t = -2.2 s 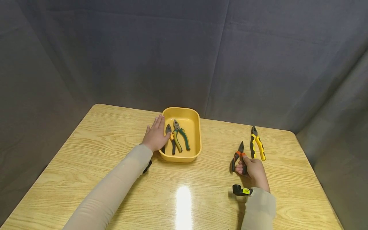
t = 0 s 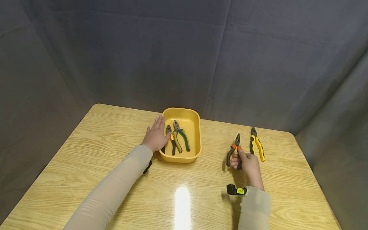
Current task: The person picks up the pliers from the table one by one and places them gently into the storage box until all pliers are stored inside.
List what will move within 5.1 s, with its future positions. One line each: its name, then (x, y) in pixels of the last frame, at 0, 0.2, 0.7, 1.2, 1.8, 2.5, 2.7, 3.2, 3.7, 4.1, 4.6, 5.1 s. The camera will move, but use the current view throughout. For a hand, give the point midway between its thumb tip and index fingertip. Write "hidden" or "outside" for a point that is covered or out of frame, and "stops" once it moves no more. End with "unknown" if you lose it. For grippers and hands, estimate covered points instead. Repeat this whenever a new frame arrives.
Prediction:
black and orange long-nose pliers: (236, 149) (235, 148) (233, 147) (233, 146) (231, 144) (224, 141) (222, 141) (220, 137) (217, 134) (214, 132) (209, 129) (205, 127)
right hand: (235, 151) (234, 150) (233, 148) (232, 147) (229, 146) (223, 143) (222, 143) (220, 139) (217, 136) (214, 134) (210, 131) (205, 130)

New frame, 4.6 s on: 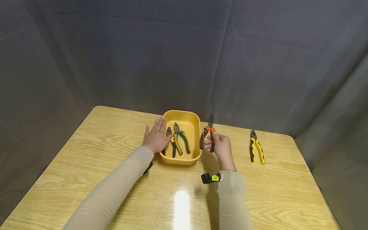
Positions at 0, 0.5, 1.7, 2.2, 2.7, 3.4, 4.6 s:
black and orange long-nose pliers: (209, 131) (205, 130) (194, 127) (190, 127) (187, 127) (185, 130) (184, 132)
right hand: (210, 133) (205, 132) (196, 130) (191, 130) (189, 130) (187, 133) (188, 134)

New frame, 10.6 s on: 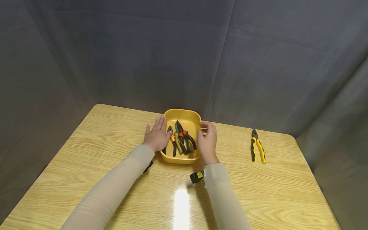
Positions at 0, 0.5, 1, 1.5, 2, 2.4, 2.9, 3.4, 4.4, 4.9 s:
right hand: (200, 126) (205, 129) (211, 131) (219, 132) (226, 134) (233, 136) (240, 139) (247, 140) (256, 144) (259, 144)

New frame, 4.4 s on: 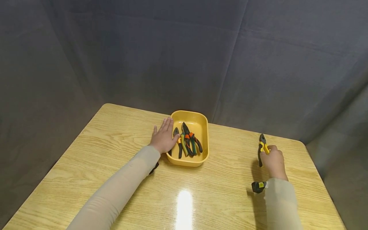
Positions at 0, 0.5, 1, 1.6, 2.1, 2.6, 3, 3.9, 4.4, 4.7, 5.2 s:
right hand: (263, 148) (267, 149) (268, 152) (266, 155) (266, 154) (264, 156) (262, 155) stops

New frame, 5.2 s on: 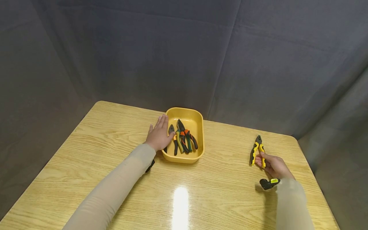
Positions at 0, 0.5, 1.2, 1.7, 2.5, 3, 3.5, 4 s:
yellow and black pliers: (258, 149) (258, 148) (258, 148) (258, 148) (252, 145) (251, 143) (247, 141) (243, 138)
right hand: (255, 152) (253, 152) (253, 152) (252, 152) (249, 149) (248, 147) (244, 144) (239, 142)

